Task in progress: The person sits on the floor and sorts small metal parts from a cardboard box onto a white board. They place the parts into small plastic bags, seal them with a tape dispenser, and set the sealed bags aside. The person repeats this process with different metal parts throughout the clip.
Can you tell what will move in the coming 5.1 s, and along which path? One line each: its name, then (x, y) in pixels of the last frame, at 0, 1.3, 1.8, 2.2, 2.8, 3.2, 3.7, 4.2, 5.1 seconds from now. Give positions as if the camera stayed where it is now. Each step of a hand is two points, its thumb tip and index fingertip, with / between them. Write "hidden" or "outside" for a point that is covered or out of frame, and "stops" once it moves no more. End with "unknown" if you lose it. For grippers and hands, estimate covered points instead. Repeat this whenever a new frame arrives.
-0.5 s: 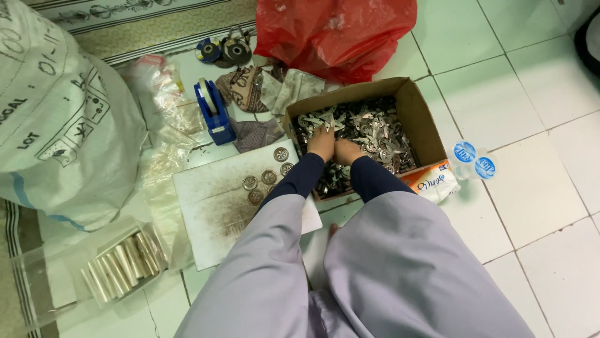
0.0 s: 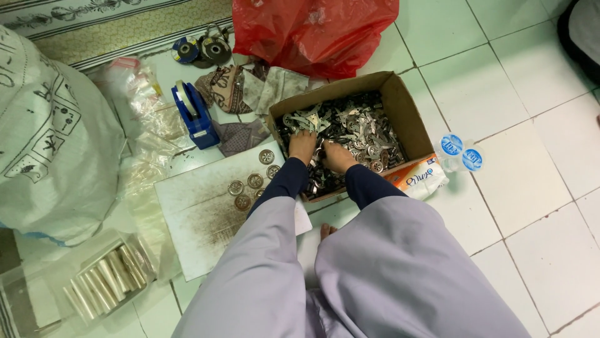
round perforated metal disc: hidden (319, 131) (307, 128) (283, 142) (237, 156) (231, 162) (231, 169) (228, 169) (225, 164)
round perforated metal disc: hidden (335, 134) (331, 134) (297, 149) (251, 154) (250, 153) (251, 153) (246, 161) (242, 159)
left hand: (309, 142)/(311, 135) (321, 134)/(317, 128) (310, 129)/(305, 125) (285, 148)/(281, 135) (238, 157)/(236, 144) (230, 162)/(230, 152) (229, 169)/(229, 161) (225, 166)/(222, 158) (226, 164)/(222, 158)
right hand: (324, 161)/(324, 147) (329, 133)/(331, 128) (328, 132)/(327, 132) (296, 148)/(296, 145) (250, 155)/(248, 142) (249, 154)/(247, 144) (250, 155)/(252, 147) (250, 158)/(246, 154) (253, 162)/(247, 154)

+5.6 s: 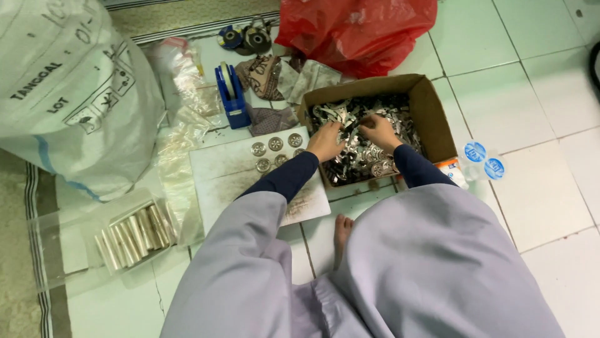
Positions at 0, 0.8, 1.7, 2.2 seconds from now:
round perforated metal disc: hidden hidden (333, 125) (261, 156)
left hand: (344, 141)/(342, 129) (362, 173)/(363, 159) (331, 127)/(326, 124) (259, 157)/(254, 152)
right hand: (359, 126)/(361, 121) (379, 165)/(373, 155) (338, 128)/(337, 124) (266, 157)/(266, 148)

